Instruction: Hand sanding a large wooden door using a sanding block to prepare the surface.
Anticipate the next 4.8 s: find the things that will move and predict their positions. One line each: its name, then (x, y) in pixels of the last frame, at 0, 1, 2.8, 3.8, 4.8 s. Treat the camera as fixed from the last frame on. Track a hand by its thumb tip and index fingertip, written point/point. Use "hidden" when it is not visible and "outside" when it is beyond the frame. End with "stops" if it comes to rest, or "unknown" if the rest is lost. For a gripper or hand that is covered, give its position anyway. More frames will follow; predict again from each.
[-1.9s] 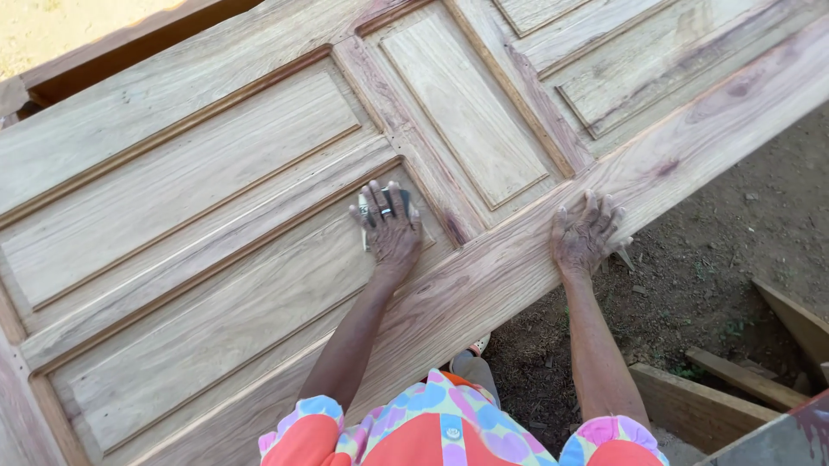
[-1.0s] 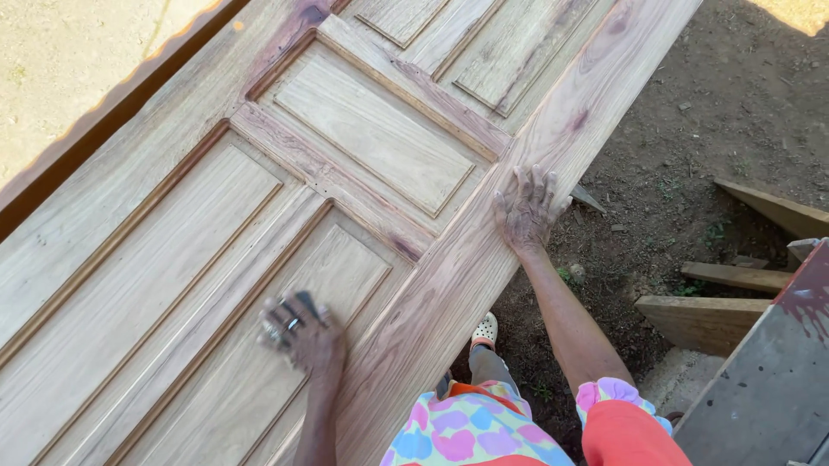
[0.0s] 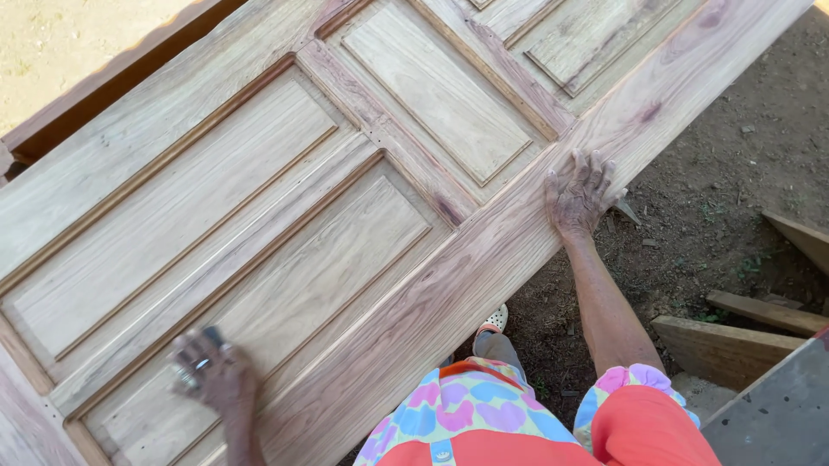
dark sanding block with sandpaper: (198, 360) (372, 216) hidden hidden (354, 238)
left hand: (226, 345)/(188, 332) (404, 213)/(375, 187) unknown
right hand: (546, 176)/(579, 152) (550, 175)/(581, 150) (527, 163)/(559, 135) (529, 161)/(554, 138) (498, 255)/(491, 211)

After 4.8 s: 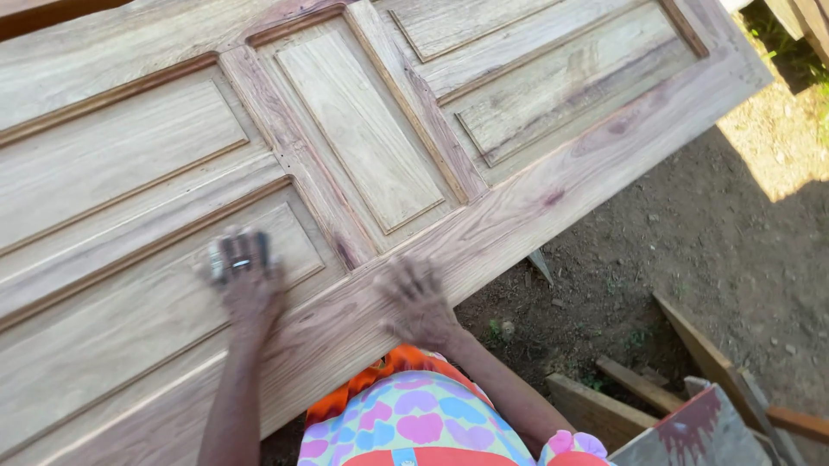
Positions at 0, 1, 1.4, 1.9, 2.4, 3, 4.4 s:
dark sanding block with sandpaper: (240, 259) (280, 227) (262, 234) (219, 260) (243, 237) (360, 231) (250, 54)
left hand: (278, 260)/(244, 229) (314, 213)/(272, 198) (314, 222)/(259, 203) (269, 234)/(208, 228) (270, 227)/(235, 210) (391, 236)/(368, 206) (292, 55)/(255, 27)
right hand: (387, 308)/(390, 263) (424, 217)/(411, 214) (429, 216)/(415, 219) (423, 218)/(413, 219) (547, 184)/(547, 188) (576, 195)/(610, 202) (601, 181)/(626, 196)

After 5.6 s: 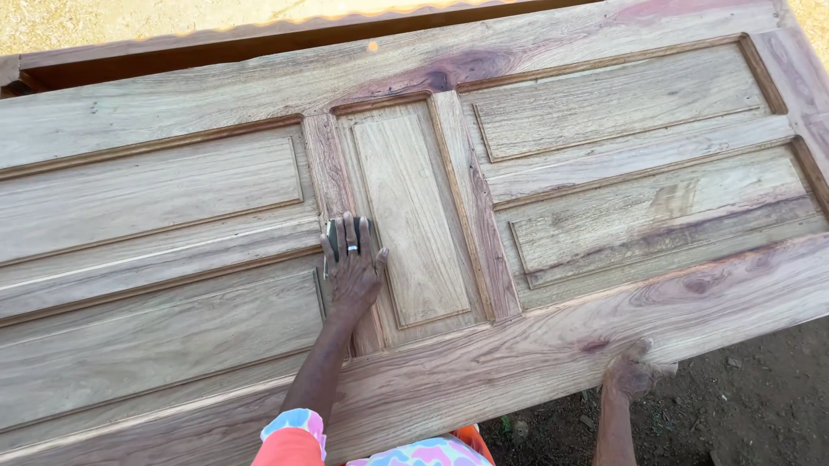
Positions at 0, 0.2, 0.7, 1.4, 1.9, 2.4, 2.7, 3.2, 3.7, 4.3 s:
dark sanding block with sandpaper: (347, 242) (342, 207) (328, 143) (355, 252) (360, 345) (335, 202) (329, 153) (322, 147) (372, 324) (366, 351)
left hand: (385, 251)/(360, 219) (380, 211)/(351, 181) (365, 147)/(333, 119) (395, 266)/(368, 228) (402, 357)/(374, 318) (376, 207)/(345, 176) (368, 158)/(335, 130) (363, 151)/(330, 123) (412, 329)/(382, 294) (410, 349)/(368, 321)
right hand: (646, 339)/(679, 359) (649, 340)/(682, 359) (653, 341)/(684, 361) (649, 334)/(680, 360) (643, 338)/(675, 357) (647, 345)/(680, 366) (650, 349)/(680, 369) (652, 343)/(684, 363) (653, 326)/(693, 336) (683, 301)/(728, 306)

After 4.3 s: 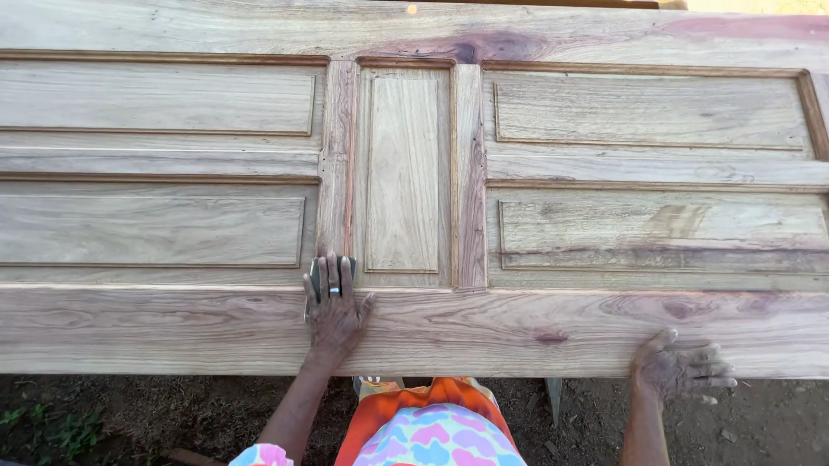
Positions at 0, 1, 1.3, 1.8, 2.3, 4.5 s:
dark sanding block with sandpaper: (332, 283) (356, 344) (368, 284) (378, 169) (379, 107) (412, 101)
left hand: (373, 294)/(341, 257) (399, 361)/(365, 318) (411, 304)/(382, 261) (423, 178)/(391, 142) (425, 116)/(389, 82) (437, 110)/(424, 82)
right hand: (671, 329)/(720, 348) (674, 332)/(721, 344) (671, 332)/(721, 345) (668, 340)/(717, 354) (661, 341)/(712, 351) (659, 353)/(711, 365)

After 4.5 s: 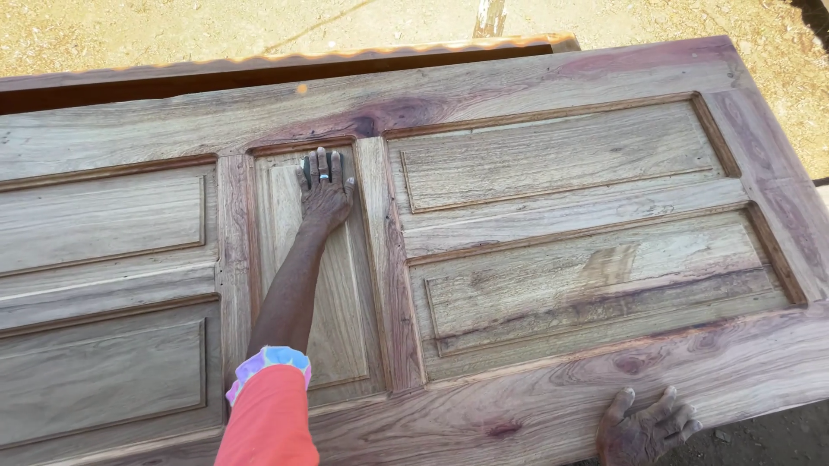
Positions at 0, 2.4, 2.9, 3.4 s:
dark sanding block with sandpaper: (324, 172) (315, 356) (306, 259) (302, 186)
left hand: (352, 177)/(333, 151) (350, 363)/(329, 325) (341, 267)/(316, 235) (334, 190)/(309, 163)

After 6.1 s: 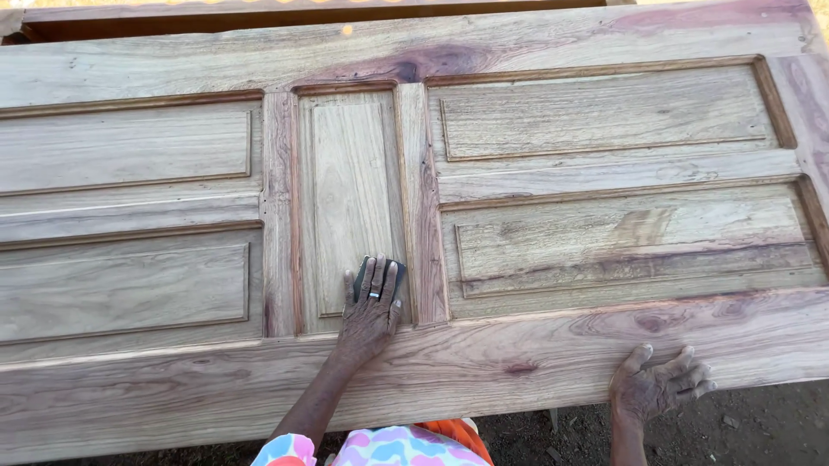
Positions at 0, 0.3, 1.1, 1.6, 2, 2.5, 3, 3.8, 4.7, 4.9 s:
dark sanding block with sandpaper: (378, 285) (374, 230) (370, 123) (369, 251) (423, 312) (421, 208) (409, 142) (410, 179) (410, 194) (411, 187)
left hand: (398, 303)/(389, 266) (396, 246)/(384, 209) (390, 134)/(377, 104) (391, 262)/(380, 227) (466, 335)/(443, 292) (461, 225)/(434, 188) (446, 153)/(422, 122) (450, 199)/(424, 160) (446, 220)/(418, 177) (446, 207)/(421, 168)

